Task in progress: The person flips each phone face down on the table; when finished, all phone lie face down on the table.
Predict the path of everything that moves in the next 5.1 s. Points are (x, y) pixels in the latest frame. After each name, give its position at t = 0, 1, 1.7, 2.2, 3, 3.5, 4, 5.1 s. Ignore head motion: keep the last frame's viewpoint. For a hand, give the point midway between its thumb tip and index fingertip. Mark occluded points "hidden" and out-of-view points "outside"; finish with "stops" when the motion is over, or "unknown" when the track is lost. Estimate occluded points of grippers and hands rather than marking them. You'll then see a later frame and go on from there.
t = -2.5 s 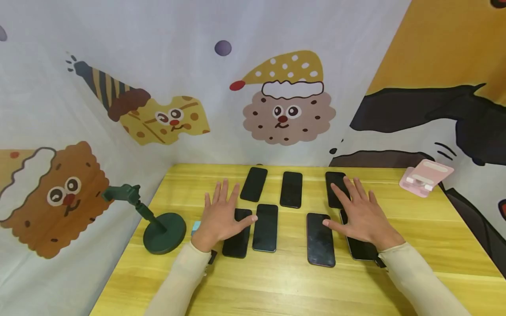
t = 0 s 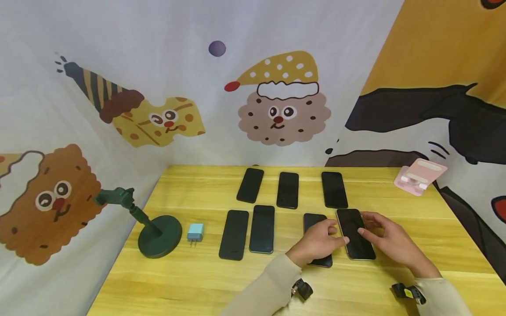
white phone: (355, 233) (357, 235) (354, 233) (361, 233) (363, 226) (358, 234) stops
left hand: (346, 230) (344, 231) (353, 228) (354, 225) (354, 226) (349, 230) (346, 238) (320, 224)
right hand: (361, 222) (360, 227) (350, 227) (361, 223) (374, 218) (369, 228) (367, 230) (345, 223)

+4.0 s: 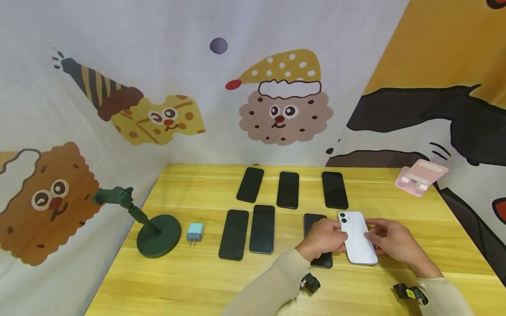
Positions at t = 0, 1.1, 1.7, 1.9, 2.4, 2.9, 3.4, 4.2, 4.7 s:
pink phone: (318, 241) (318, 241) (318, 241) (318, 240) (316, 236) (313, 235) (312, 232) (322, 233) (324, 228)
left hand: (347, 239) (321, 225) (309, 227) (308, 228) (308, 225) (305, 223) (311, 221) (322, 226) (314, 222)
right hand: (368, 230) (346, 224) (328, 228) (327, 227) (324, 224) (320, 227) (314, 221) (322, 220) (330, 216)

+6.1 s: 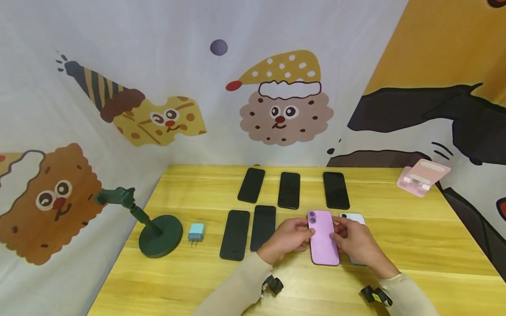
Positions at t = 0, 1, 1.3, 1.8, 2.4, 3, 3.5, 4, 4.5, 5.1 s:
light blue phone: (263, 228) (263, 228) (263, 228) (264, 229) (268, 232) (270, 232) (272, 230) (277, 232) (278, 229) (284, 230)
left hand: (316, 228) (297, 225) (277, 220) (261, 218) (261, 219) (260, 218) (268, 219) (277, 223) (269, 222) (274, 223)
right hand: (333, 230) (322, 223) (306, 219) (282, 220) (278, 224) (278, 227) (274, 225) (276, 223) (284, 221) (294, 223)

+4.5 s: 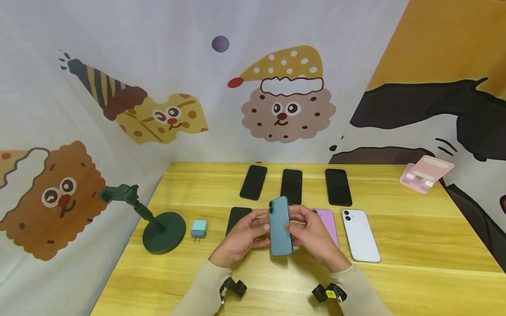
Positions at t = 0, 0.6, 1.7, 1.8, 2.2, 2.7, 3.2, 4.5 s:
light blue phone: (280, 226) (287, 227) (288, 233) stops
left hand: (271, 219) (277, 220) (279, 226) (275, 225) (251, 218) (234, 221) (230, 218) (243, 219)
right hand: (286, 218) (297, 220) (300, 224) (298, 222) (277, 217) (252, 220) (251, 223) (248, 220)

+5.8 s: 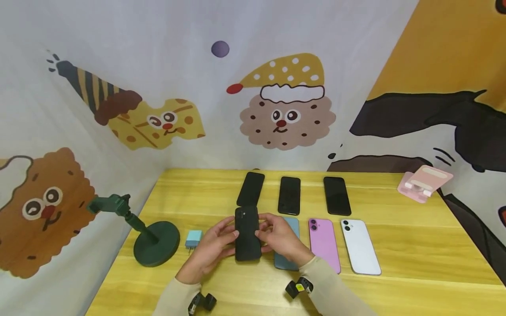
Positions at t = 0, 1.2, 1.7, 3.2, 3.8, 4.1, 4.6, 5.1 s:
left hand: (237, 225) (237, 231) (244, 218) (321, 195) (326, 196) (327, 196) (329, 196) (333, 194)
right hand: (255, 226) (258, 242) (273, 215) (342, 183) (347, 188) (346, 189) (338, 192) (332, 189)

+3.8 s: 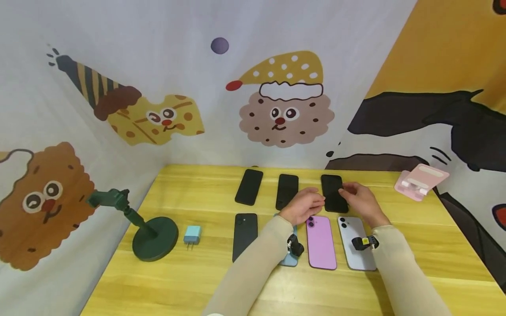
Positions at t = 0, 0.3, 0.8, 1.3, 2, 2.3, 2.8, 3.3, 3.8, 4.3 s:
black phone: (334, 193) (334, 193) (330, 193) (329, 191) (336, 184) (336, 182) (335, 183) (331, 191) (330, 193) (328, 194)
right hand: (345, 186) (344, 187) (336, 190) (330, 187) (345, 180) (347, 177) (347, 183) (342, 190) stops

